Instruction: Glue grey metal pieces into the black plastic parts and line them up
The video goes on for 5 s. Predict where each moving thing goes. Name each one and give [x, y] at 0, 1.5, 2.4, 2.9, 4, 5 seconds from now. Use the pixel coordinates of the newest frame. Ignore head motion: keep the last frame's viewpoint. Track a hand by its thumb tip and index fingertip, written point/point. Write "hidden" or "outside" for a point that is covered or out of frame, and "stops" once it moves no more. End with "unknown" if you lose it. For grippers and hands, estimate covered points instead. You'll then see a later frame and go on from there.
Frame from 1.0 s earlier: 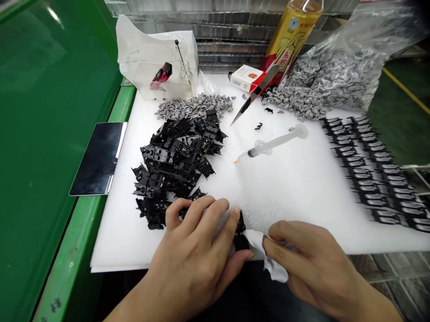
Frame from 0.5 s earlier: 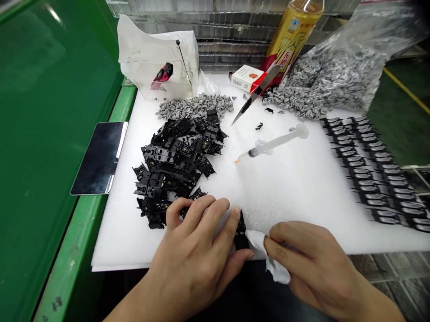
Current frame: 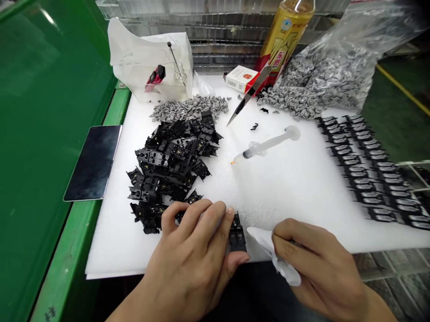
white wiping cloth: [275, 253] [265, 206] [214, 73] stops
glue syringe with orange tip: [267, 145] [267, 145] [260, 153] [308, 198] [316, 228] [312, 227]
black plastic part: [236, 233] [230, 241] [231, 243] [234, 243] [238, 237] [238, 238]
left hand: [239, 249]/[234, 214] [244, 258]/[230, 220] [242, 266]/[230, 226] [242, 263]/[232, 226] [240, 252]/[234, 220] [241, 254]/[236, 220]
right hand: [280, 248]/[274, 264] [290, 226]/[279, 210] [302, 133]/[257, 122] [288, 206]/[285, 212] [384, 217]/[317, 250] [392, 223]/[320, 254]

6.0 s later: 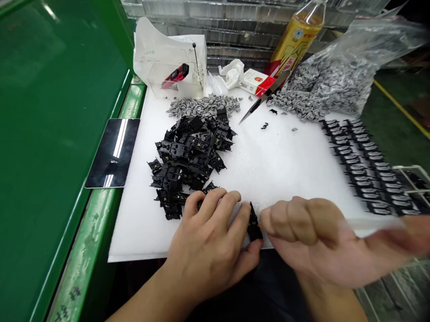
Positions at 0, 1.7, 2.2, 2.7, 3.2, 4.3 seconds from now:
glue syringe with orange tip: hidden [337, 235] [275, 137] stops

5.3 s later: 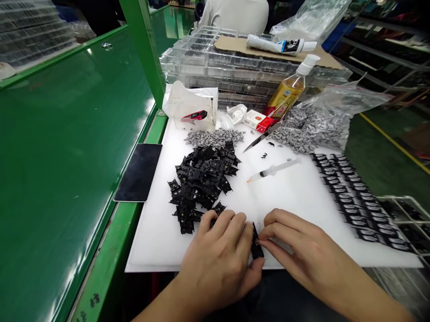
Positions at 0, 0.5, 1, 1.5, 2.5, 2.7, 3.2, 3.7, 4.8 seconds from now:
black plastic part: [256, 243] [257, 243] [255, 241] [256, 241] [256, 242] [256, 242] [256, 242] [255, 243] [255, 232]
small grey metal piece: [257, 241] [258, 241] [256, 240] [257, 240] [257, 241] [257, 241] hidden hidden [253, 230]
small grey metal piece: hidden hidden [301, 162] [280, 186] [273, 207] [272, 209] [254, 244] hidden [254, 237]
left hand: [263, 257]/[255, 228] [261, 255]/[255, 228] [260, 253]/[254, 225] [260, 253]/[255, 225] [261, 256]/[255, 226] [262, 255]/[255, 226] [261, 256]/[256, 228] [260, 256]/[255, 226] [245, 245]/[253, 248]
right hand: [264, 240]/[259, 247] [265, 240]/[261, 250] [307, 164]/[301, 166] [293, 188]/[278, 188] [279, 204]/[278, 210] [282, 210]/[277, 213] [262, 244]/[254, 251] [267, 244]/[254, 252] [278, 238]/[264, 223]

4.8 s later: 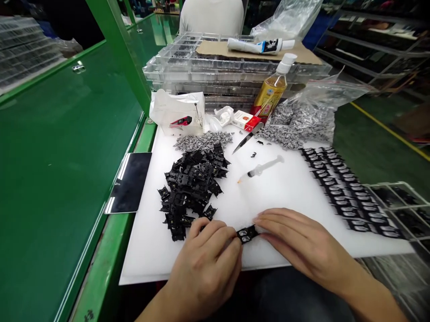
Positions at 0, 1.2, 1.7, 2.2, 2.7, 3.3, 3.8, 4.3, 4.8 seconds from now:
black plastic part: [247, 234] [246, 234] [250, 236] [247, 239] [246, 238] [245, 238] [334, 208] [288, 152] [291, 152]
small grey metal piece: [244, 233] [244, 233] hidden hidden hidden [244, 235] [336, 205] hidden hidden
small grey metal piece: [246, 239] [245, 239] [248, 237] [248, 242] [248, 242] [246, 241] [336, 211] hidden hidden
left hand: [237, 248]/[244, 251] [240, 249]/[248, 247] [231, 244]/[245, 241] [241, 249]/[250, 243] [241, 249]/[250, 244] [234, 246]/[247, 245] [236, 240]/[249, 240] [232, 243]/[245, 247] [230, 245]/[243, 250]
right hand: [270, 238]/[254, 224] [265, 244]/[248, 240] [271, 242]/[258, 231] [270, 243]/[250, 236] [269, 243]/[248, 235] [261, 241]/[250, 232] [360, 219]/[348, 206] [296, 153]/[295, 143] [309, 152]/[303, 152]

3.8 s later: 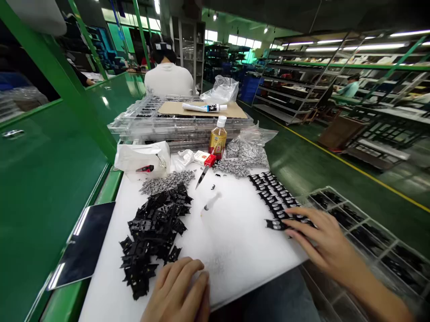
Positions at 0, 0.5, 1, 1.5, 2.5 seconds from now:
glue syringe with orange tip: [212, 201] [212, 201] [212, 201] [212, 201] [251, 247]
black plastic part: [277, 224] [241, 181] stops
left hand: [199, 280]/[211, 276] [196, 284]/[209, 286] [195, 289]/[207, 290] [198, 299]/[205, 305] [222, 300]/[211, 269]
right hand: [292, 231]/[283, 222] [246, 182]/[244, 174] [248, 184]/[245, 184] [191, 235]/[191, 236] [243, 250]/[245, 247]

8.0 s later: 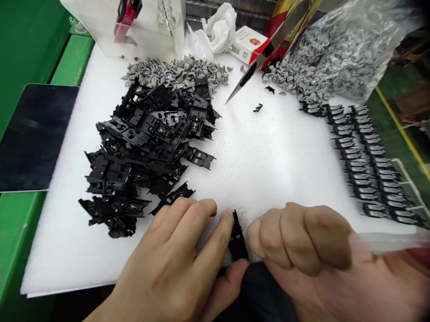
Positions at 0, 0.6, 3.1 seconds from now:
glue syringe with orange tip: hidden [346, 243] [357, 271]

